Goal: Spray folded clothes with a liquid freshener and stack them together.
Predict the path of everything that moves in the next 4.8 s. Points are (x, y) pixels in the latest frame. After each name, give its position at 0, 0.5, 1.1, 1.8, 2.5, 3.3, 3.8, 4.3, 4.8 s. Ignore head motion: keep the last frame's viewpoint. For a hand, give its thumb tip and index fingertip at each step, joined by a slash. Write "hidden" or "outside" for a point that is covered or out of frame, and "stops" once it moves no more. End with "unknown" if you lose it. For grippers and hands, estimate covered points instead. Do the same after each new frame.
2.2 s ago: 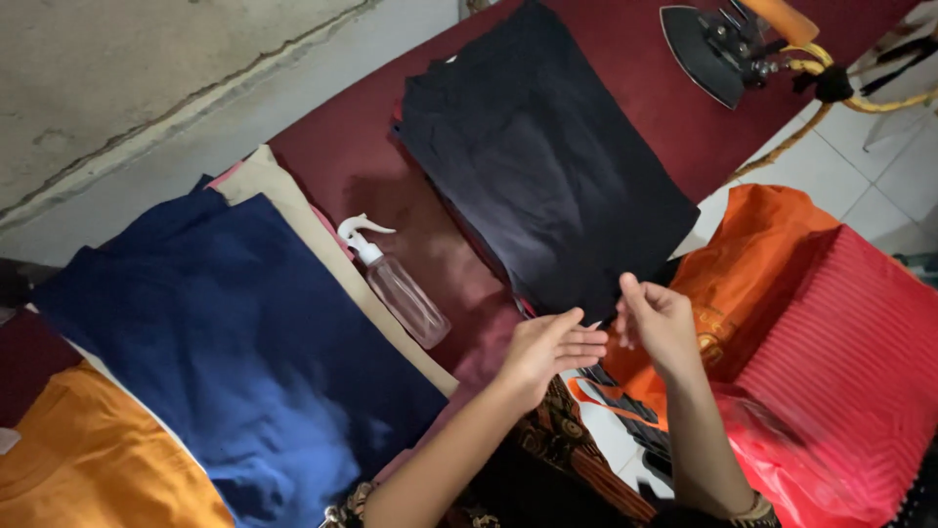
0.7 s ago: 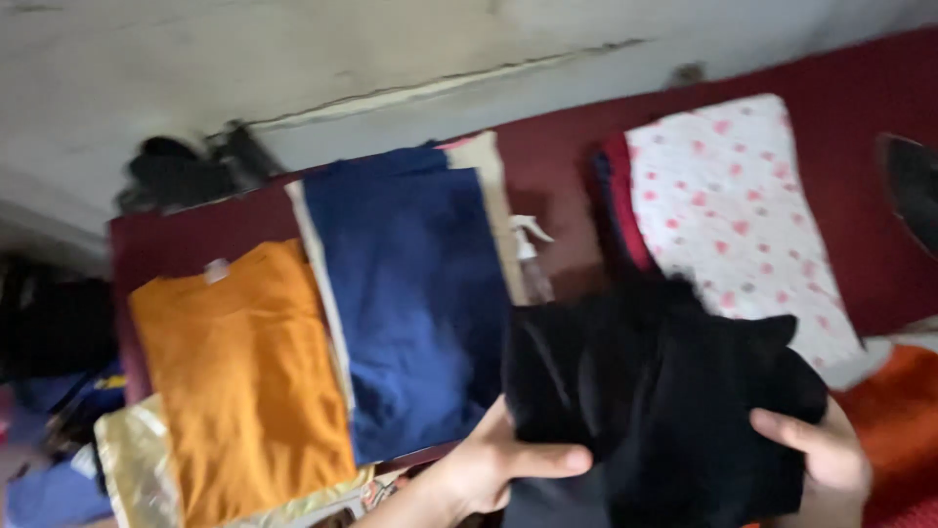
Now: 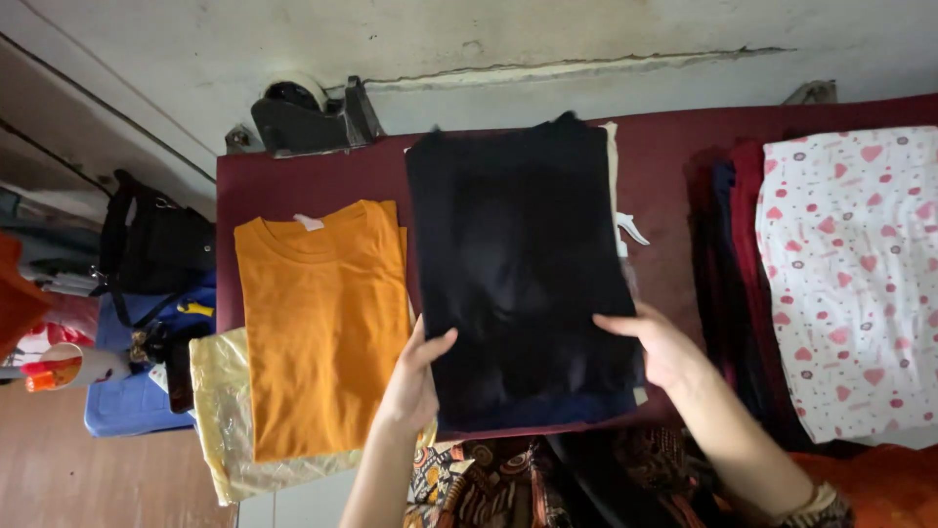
folded black garment: (520, 264) (520, 265) (507, 299) stops
clear spray bottle with white trigger: (627, 252) (627, 252) (627, 252) (624, 300) (566, 304) (579, 362) (642, 397) (694, 455) (702, 463)
left hand: (457, 337)/(450, 294) (458, 378)/(440, 293) (574, 375)/(574, 322) (445, 355)/(398, 318) (433, 333)/(413, 302) (417, 340)/(406, 310) (440, 350)/(408, 310) (465, 358)/(429, 311) (555, 382)/(513, 312)
right hand: (605, 316)/(591, 302) (610, 353)/(598, 307) (493, 236)/(488, 186) (611, 268)/(639, 233) (526, 250)/(525, 210) (528, 306)/(534, 296) (607, 349)/(607, 339) (671, 409)/(668, 390) (661, 430)/(663, 422)

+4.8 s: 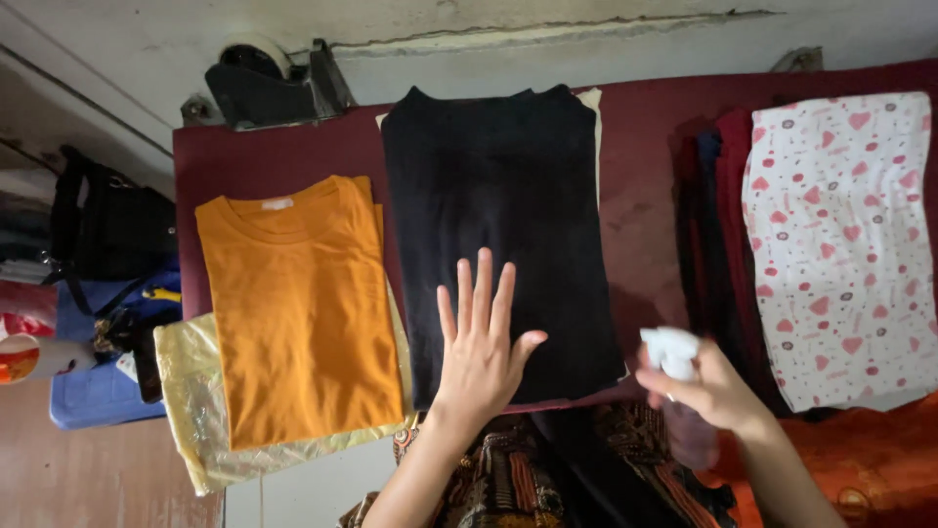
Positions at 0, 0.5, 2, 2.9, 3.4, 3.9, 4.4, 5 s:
clear spray bottle with white trigger: (686, 403) (643, 262) (627, 241) (627, 241) (627, 241) (627, 241) (627, 241) (651, 260)
folded white cloth with pink hearts: (841, 252) (841, 252) (923, 332) (504, 221) (492, 217) (496, 241) stops
left hand: (544, 333)/(501, 265) (584, 357)/(564, 285) (877, 425)/(895, 401) (435, 170)/(438, 144) (429, 181)/(410, 137) (420, 213)/(396, 148) (551, 141)/(540, 81) (556, 147)/(540, 79)
right hand: (645, 378)/(647, 370) (640, 214)/(664, 201) (798, 413)/(820, 393) (578, 212)/(570, 188) (584, 222)/(573, 198) (550, 335)/(559, 256) (516, 324)/(498, 284) (627, 223)/(655, 185)

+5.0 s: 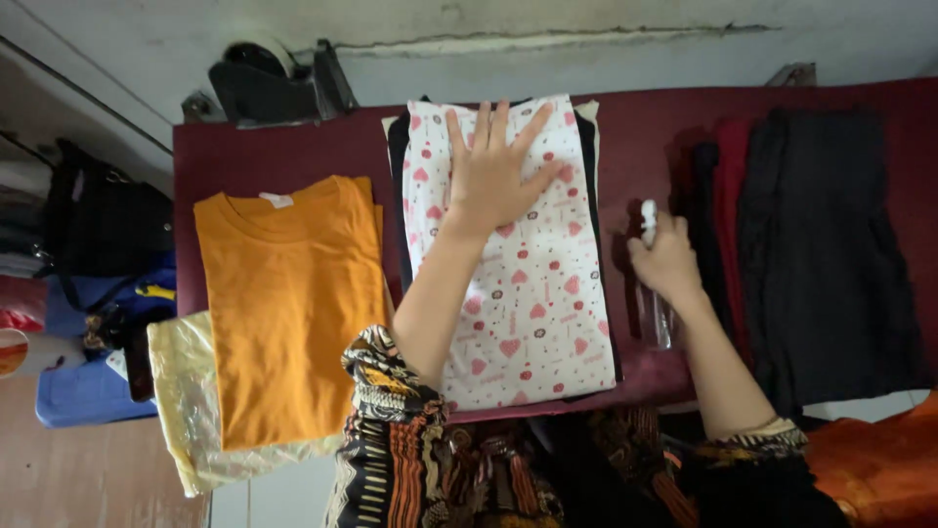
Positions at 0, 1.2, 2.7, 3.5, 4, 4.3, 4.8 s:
clear spray bottle with white trigger: (655, 282) (665, 433) (644, 406) (617, 298) stops
left hand: (562, 168)/(548, 104) (477, 127)/(478, 119) (468, 158)/(466, 113) (516, 166)/(511, 118) (546, 185)/(537, 125) (693, 320)/(704, 263) (751, 460)/(732, 470)
right hand: (631, 244)/(658, 208) (606, 418)/(599, 378) (586, 396)/(580, 363) (524, 201)/(528, 161) (555, 267)/(555, 223) (704, 421)/(689, 389) (818, 462)/(815, 424)

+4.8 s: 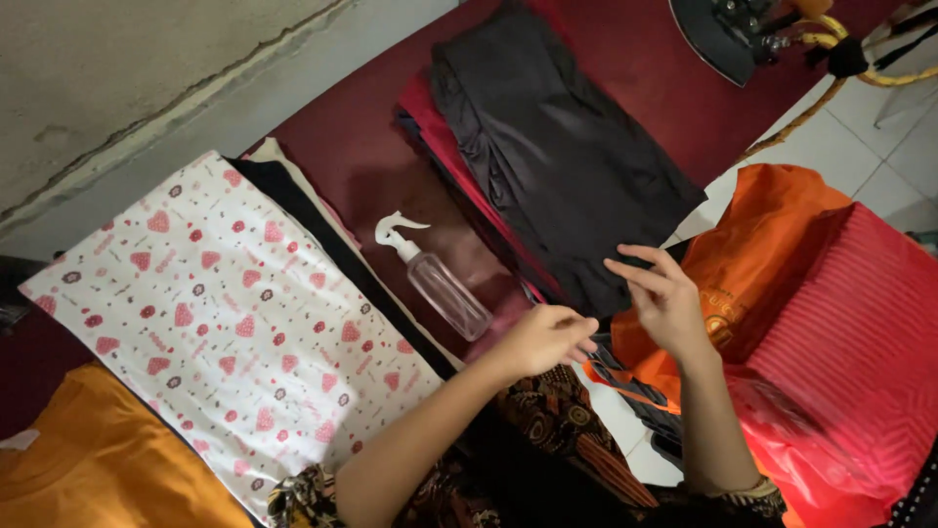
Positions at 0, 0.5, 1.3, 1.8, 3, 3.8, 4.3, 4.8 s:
folded charcoal trousers: (564, 154) (549, 165) (576, 207) (598, 254) (210, 334) (204, 334) (185, 336) (206, 327)
left hand: (591, 321)/(592, 334) (569, 239)/(580, 240) (491, 209)/(512, 208) (409, 190)/(403, 165) (93, 372)/outside (326, 371)/(334, 325) (310, 347)/(305, 312) (161, 319)/(127, 295)
right hand: (631, 286)/(608, 262) (630, 295)/(613, 277) (658, 311)/(665, 251) (793, 283)/(770, 239) (404, 264)/(392, 257) (359, 284)/(351, 269) (377, 334)/(337, 332) (367, 316)/(371, 304)

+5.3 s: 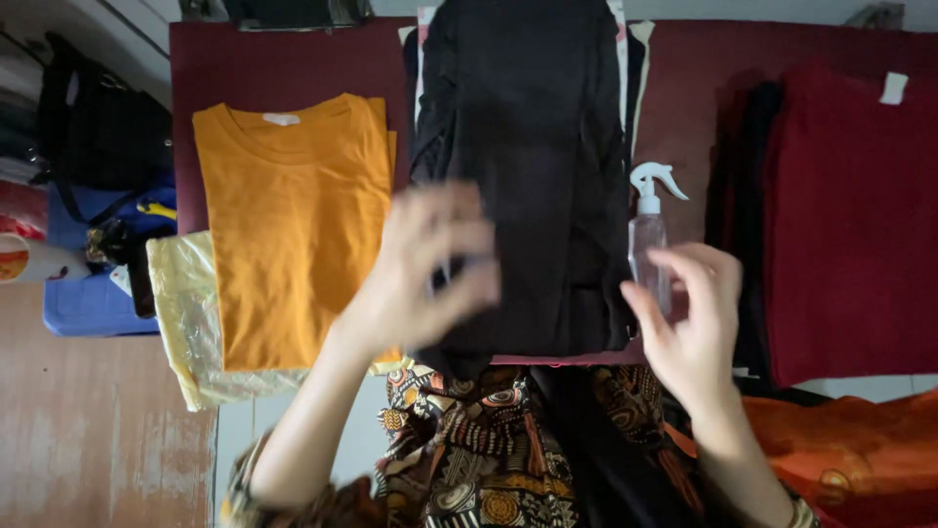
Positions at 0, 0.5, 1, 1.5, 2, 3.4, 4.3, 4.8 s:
clear spray bottle with white trigger: (649, 249) (649, 249) (649, 249) (649, 249) (671, 248) (603, 367) (719, 365) (650, 178)
left hand: (494, 284)/(486, 241) (469, 338)/(459, 324) (459, 327)/(456, 305) (514, 323)/(505, 246) (530, 326)/(527, 259) (447, 339)/(414, 257) (498, 342)/(468, 250) (537, 335)/(526, 253)
right hand: (618, 287)/(642, 258) (487, 356)/(495, 344) (530, 355)/(537, 333) (682, 227)/(669, 178) (671, 207)/(718, 176) (539, 390)/(546, 317) (664, 371)/(665, 304) (606, 117)/(671, 72)

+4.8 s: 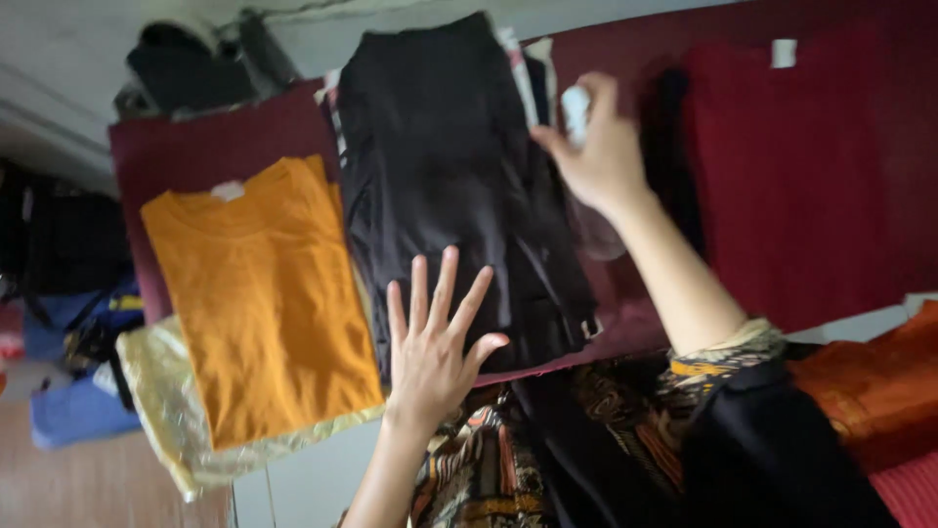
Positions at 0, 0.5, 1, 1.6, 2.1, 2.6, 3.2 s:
clear spray bottle with white trigger: (589, 179) (571, 203) stops
folded dark red T-shirt: (799, 183) (799, 183) (795, 198) (716, 258) (750, 246) (928, 285) outside
left hand: (510, 341)/(485, 268) (469, 356)/(442, 282) (669, 294)/(683, 300) (688, 273)/(665, 222) (684, 290)/(654, 207) (870, 281)/(864, 127) (820, 111)/outside
right hand: (535, 133)/(582, 84) (786, 356)/(781, 302) (843, 367)/(820, 326) (770, 352)/(813, 333) (808, 331)/(825, 323) outside outside

